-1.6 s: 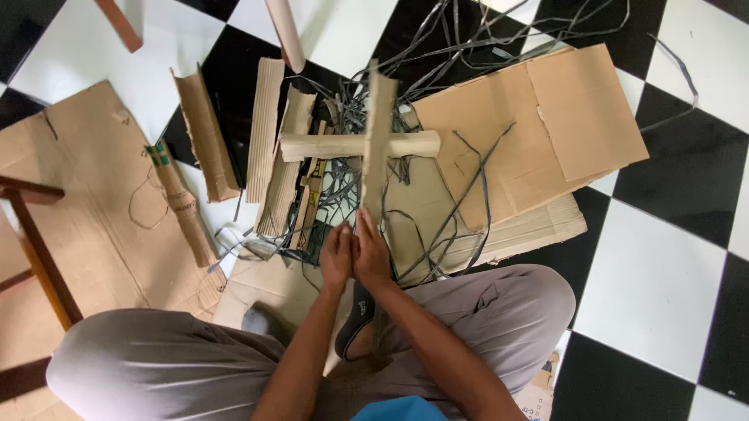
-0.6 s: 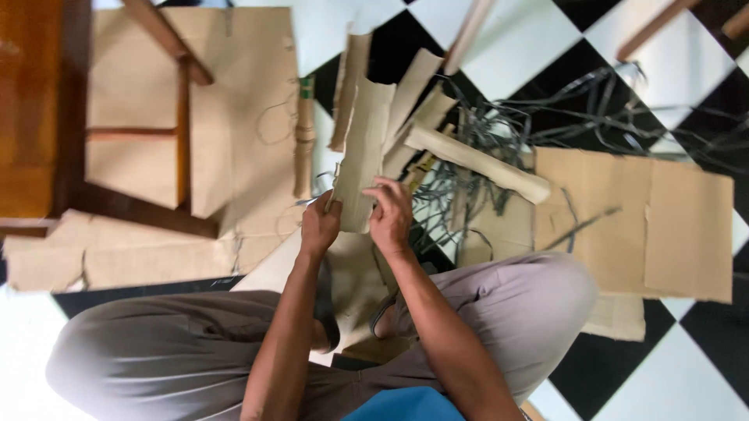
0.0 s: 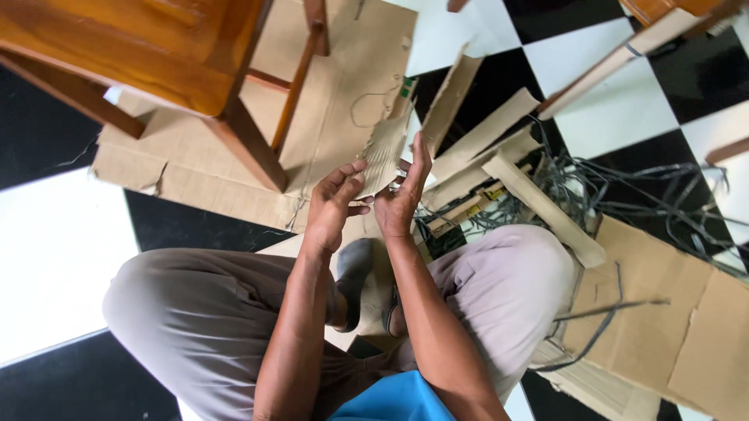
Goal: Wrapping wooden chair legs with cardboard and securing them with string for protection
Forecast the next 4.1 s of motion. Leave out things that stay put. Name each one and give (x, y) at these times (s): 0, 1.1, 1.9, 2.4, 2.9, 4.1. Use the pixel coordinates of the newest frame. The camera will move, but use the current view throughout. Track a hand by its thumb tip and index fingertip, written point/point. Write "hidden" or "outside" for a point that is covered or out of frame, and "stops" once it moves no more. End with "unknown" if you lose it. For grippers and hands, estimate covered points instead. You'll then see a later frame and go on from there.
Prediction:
corrugated cardboard strip: (384, 154) (193, 160) (193, 145) (205, 139) (214, 150) (227, 164)
left hand: (360, 179)/(362, 165) (179, 146)/(187, 142) (190, 140)/(180, 129) (222, 142)/(179, 130) (235, 152)/(169, 150) (377, 236)/(373, 226)
right hand: (381, 175)/(418, 133) (222, 163)/(228, 122) (214, 141)/(225, 119) (236, 153)/(239, 127) (255, 159)/(259, 141) (390, 238)/(387, 231)

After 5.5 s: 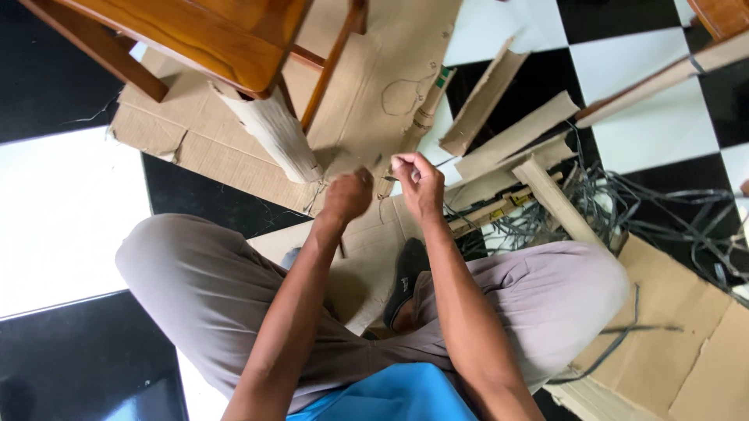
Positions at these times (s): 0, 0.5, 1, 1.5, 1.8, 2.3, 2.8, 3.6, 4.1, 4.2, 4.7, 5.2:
corrugated cardboard strip: (274, 133) (274, 133) (279, 129) (278, 127) (269, 130) (265, 137) (256, 144) (261, 146) (250, 137) stops
black plastic string: (380, 178) (321, 152) (360, 72) (339, 101) (311, 116) (303, 110) (308, 107) (253, 138) (277, 128) (278, 128) (279, 133) (280, 138)
left hand: (372, 181)/(366, 185) (303, 168)/(293, 170) (309, 127)/(252, 99) (320, 116)/(278, 104) (310, 122)/(271, 98) (306, 136)/(274, 88) (218, 88)/(233, 80) (263, 113)/(263, 123) (261, 121)/(263, 118) (263, 123)/(264, 124) (275, 138)/(276, 146) (282, 146)/(282, 155)
right hand: (392, 164)/(393, 160) (349, 148)/(350, 159) (378, 69)/(378, 73) (319, 97)/(314, 107) (281, 132)/(286, 118) (263, 134)/(282, 116) (275, 130)/(278, 106) (267, 124)/(291, 115) (298, 123)/(298, 116) (299, 124)/(297, 122) (285, 142)/(288, 140) (285, 140)/(286, 144)

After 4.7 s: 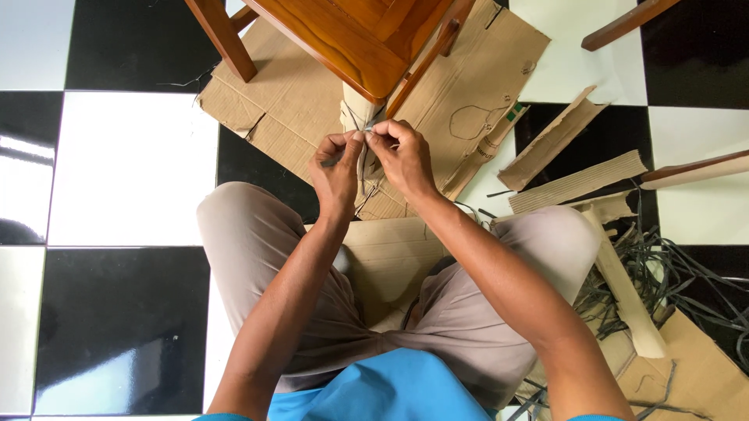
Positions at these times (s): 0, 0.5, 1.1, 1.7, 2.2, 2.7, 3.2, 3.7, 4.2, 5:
black plastic string: (364, 127) (364, 132) (365, 124) (360, 132) (363, 122) (362, 116) (362, 119) (366, 124) (367, 111) (374, 119)
left hand: (361, 131)/(359, 138) (366, 139)/(363, 148) (363, 149)/(367, 153) (349, 148)/(349, 149) (348, 122)/(363, 122) (358, 125)/(363, 123) (370, 142)/(365, 128) (362, 137)/(357, 149) (343, 115)/(338, 132) (378, 153)/(377, 158)
right hand: (365, 137)/(368, 136) (366, 134)/(365, 139) (362, 130)/(361, 129) (369, 137)/(363, 134) (370, 133)/(372, 139) (374, 129)/(376, 127) (375, 131)/(371, 130) (387, 127)/(386, 122) (402, 106)/(400, 103) (381, 131)/(373, 120)

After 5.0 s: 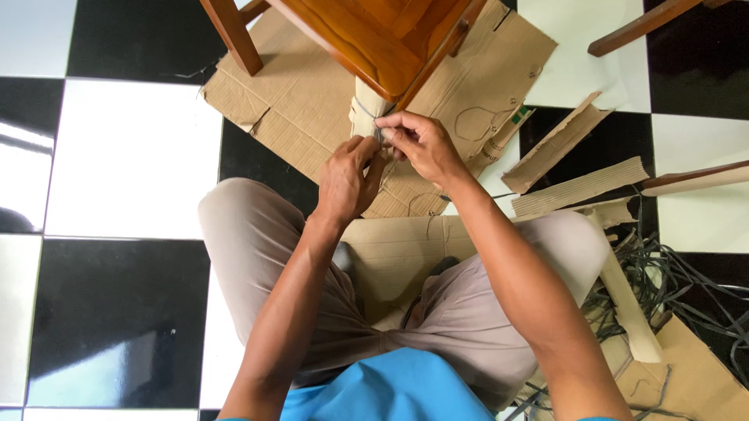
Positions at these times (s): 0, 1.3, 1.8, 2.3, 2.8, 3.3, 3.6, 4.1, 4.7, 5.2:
left hand: (381, 155)/(380, 160) (372, 121)/(374, 129) (366, 116)/(373, 128) (369, 115)/(375, 127) (379, 140)/(378, 133) (375, 130)/(373, 123) (371, 127)/(369, 131) (356, 117)/(358, 122) (366, 115)/(365, 120) (367, 112)/(367, 116)
right hand: (385, 133)/(376, 121) (384, 133)/(375, 128) (382, 125)/(387, 119) (381, 126)/(378, 118) (382, 131)/(375, 121) (380, 135)/(373, 124) (382, 134)/(377, 122) (398, 119)/(395, 113) (389, 137)/(387, 130) (387, 137)/(392, 134)

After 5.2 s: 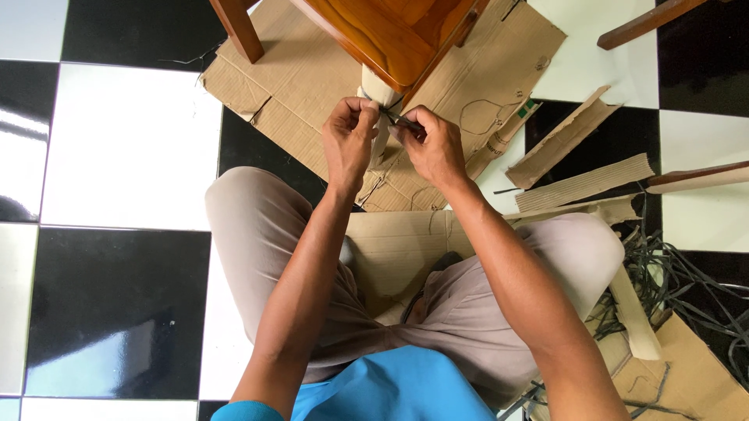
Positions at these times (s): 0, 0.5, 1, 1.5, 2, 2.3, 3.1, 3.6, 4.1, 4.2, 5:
black plastic string: (386, 111) (386, 111) (387, 109) (364, 104) stops
black plastic string: hidden hidden hidden hidden (495, 220) (495, 220) (495, 220) (495, 228) (505, 228) (511, 221) (441, 169)
left hand: (375, 105)/(375, 109) (381, 96)/(381, 98) (387, 99)/(383, 95) (395, 130)/(392, 128) (448, 197)/(447, 193) (449, 229)/(451, 225) (448, 232)/(451, 229) (446, 233)/(450, 230) (453, 227)/(452, 224) (461, 217)/(454, 220) (424, 166)/(425, 170)
right hand: (394, 131)/(399, 128) (385, 134)/(393, 132) (385, 139)/(386, 133) (408, 162)/(406, 159) (481, 203)/(478, 201) (487, 241)/(484, 236) (490, 230)/(487, 227) (472, 258)/(470, 252) (476, 230)/(483, 219) (478, 223)/(487, 211) (433, 254)/(434, 252)

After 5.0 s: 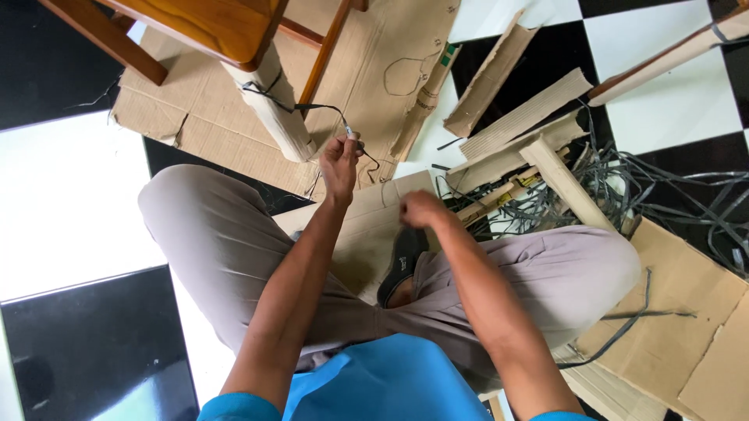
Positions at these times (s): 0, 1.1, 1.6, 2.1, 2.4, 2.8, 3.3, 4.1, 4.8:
black plastic string: (349, 132) (331, 161) (355, 154) (313, 71) (268, 79) (266, 74) (256, 68) (266, 108) (260, 134)
left hand: (355, 133)/(359, 136) (334, 139)/(335, 144) (370, 164)/(372, 167) (233, 105)/(235, 107) (213, 67)/(211, 55) (230, 86)/(211, 44) (230, 90)/(221, 70) (271, 111)/(272, 117) (272, 109)/(278, 116)
right hand: (402, 218)/(403, 216) (374, 238)/(380, 240) (364, 148)/(364, 151) (329, 70)/(330, 75) (284, 75)/(276, 71) (290, 75)/(275, 62) (303, 73)/(299, 73) (307, 110)/(304, 112) (298, 130)/(297, 133)

